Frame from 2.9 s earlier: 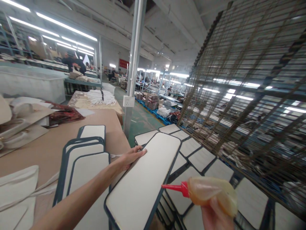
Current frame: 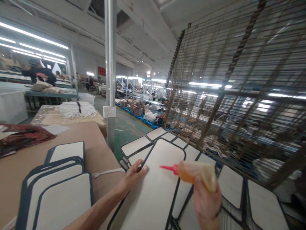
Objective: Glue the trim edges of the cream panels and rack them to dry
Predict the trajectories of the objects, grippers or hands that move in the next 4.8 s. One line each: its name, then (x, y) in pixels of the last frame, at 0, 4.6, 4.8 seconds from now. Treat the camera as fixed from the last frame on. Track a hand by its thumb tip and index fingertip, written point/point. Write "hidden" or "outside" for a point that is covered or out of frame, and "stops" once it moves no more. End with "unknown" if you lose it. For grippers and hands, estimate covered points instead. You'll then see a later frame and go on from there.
cream panel with dark trim: (152, 188) outside outside
left hand: (149, 167)/(147, 169) outside outside

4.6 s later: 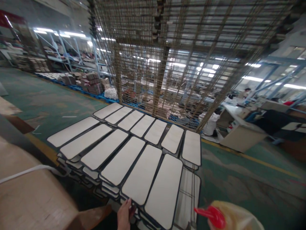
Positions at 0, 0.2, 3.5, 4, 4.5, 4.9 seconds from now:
glue bottle with red nozzle: hidden hidden hidden (30, 119) (7, 126) (36, 133)
left hand: (131, 199)/(130, 200) (130, 201)/(130, 200) outside outside unknown

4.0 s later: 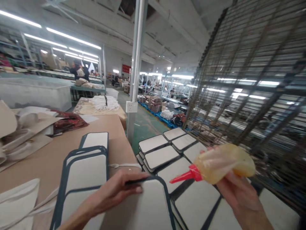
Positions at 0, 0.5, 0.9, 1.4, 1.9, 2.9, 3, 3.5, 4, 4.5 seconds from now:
glue bottle with red nozzle: (221, 164) (268, 189) (270, 197) (276, 202) (265, 194) (257, 196) (258, 198) (260, 206) (256, 205) (248, 200)
cream panel with dark trim: (136, 214) (146, 216) (155, 229) outside outside outside outside outside outside outside
left hand: (143, 190)/(152, 179) outside/(193, 209) outside/(209, 229) outside outside/(199, 219) (176, 212)/(176, 197) (174, 207)/(174, 197) (170, 194)/(173, 186) (168, 186)/(171, 183) (162, 179)/(166, 173)
right hand: (226, 165)/(222, 149) (297, 202)/(256, 157) (301, 208)/(254, 162) (304, 210)/(257, 166) (277, 201)/(254, 163) (274, 205)/(257, 169) (275, 208)/(252, 170) (278, 217)/(244, 174) (267, 213)/(239, 174) (257, 207)/(244, 173)

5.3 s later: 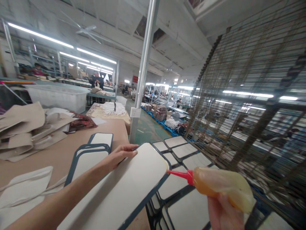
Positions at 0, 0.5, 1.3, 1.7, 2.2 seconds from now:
glue bottle with red nozzle: (221, 186) (211, 184) (195, 184) (192, 188) (192, 193)
cream panel with dark trim: (120, 192) (122, 192) (122, 196) (118, 203) (117, 206)
left hand: (139, 153)/(142, 148) (136, 155)/(137, 149) (131, 154)/(129, 156) (131, 155)/(126, 158) (133, 152)/(128, 155)
right hand: (221, 186)/(231, 174) (211, 186)/(220, 175) (195, 184)/(201, 171) (190, 190)/(196, 173) (192, 195)/(195, 174)

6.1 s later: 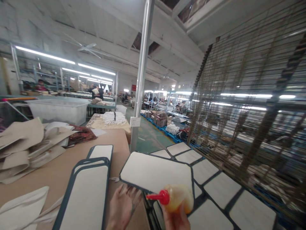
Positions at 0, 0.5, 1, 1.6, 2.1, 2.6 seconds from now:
glue bottle with red nozzle: (176, 198) (199, 210) (232, 226) (227, 199) (233, 205) (234, 210)
cream panel with dark trim: (155, 174) (148, 186) (129, 196) (121, 207) (121, 206) (120, 201)
left hand: (126, 190)/(130, 183) (152, 171)/(154, 159) (141, 174)/(147, 170) (137, 181)/(144, 181) (137, 179)/(144, 180) (134, 174)/(141, 174)

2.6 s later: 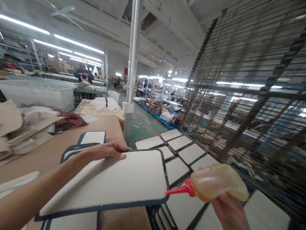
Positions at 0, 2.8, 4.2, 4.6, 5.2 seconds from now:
glue bottle with red nozzle: (217, 183) (193, 187) hidden hidden (189, 167)
cream panel with dark trim: (112, 181) (123, 188) (129, 175) (129, 171) (133, 179)
left hand: (126, 158)/(134, 157) (128, 158)/(132, 155) (130, 151)/(133, 149) (130, 148)/(134, 148) (137, 153)/(137, 150)
right hand: (222, 186)/(217, 165) (185, 195)/(193, 188) unknown

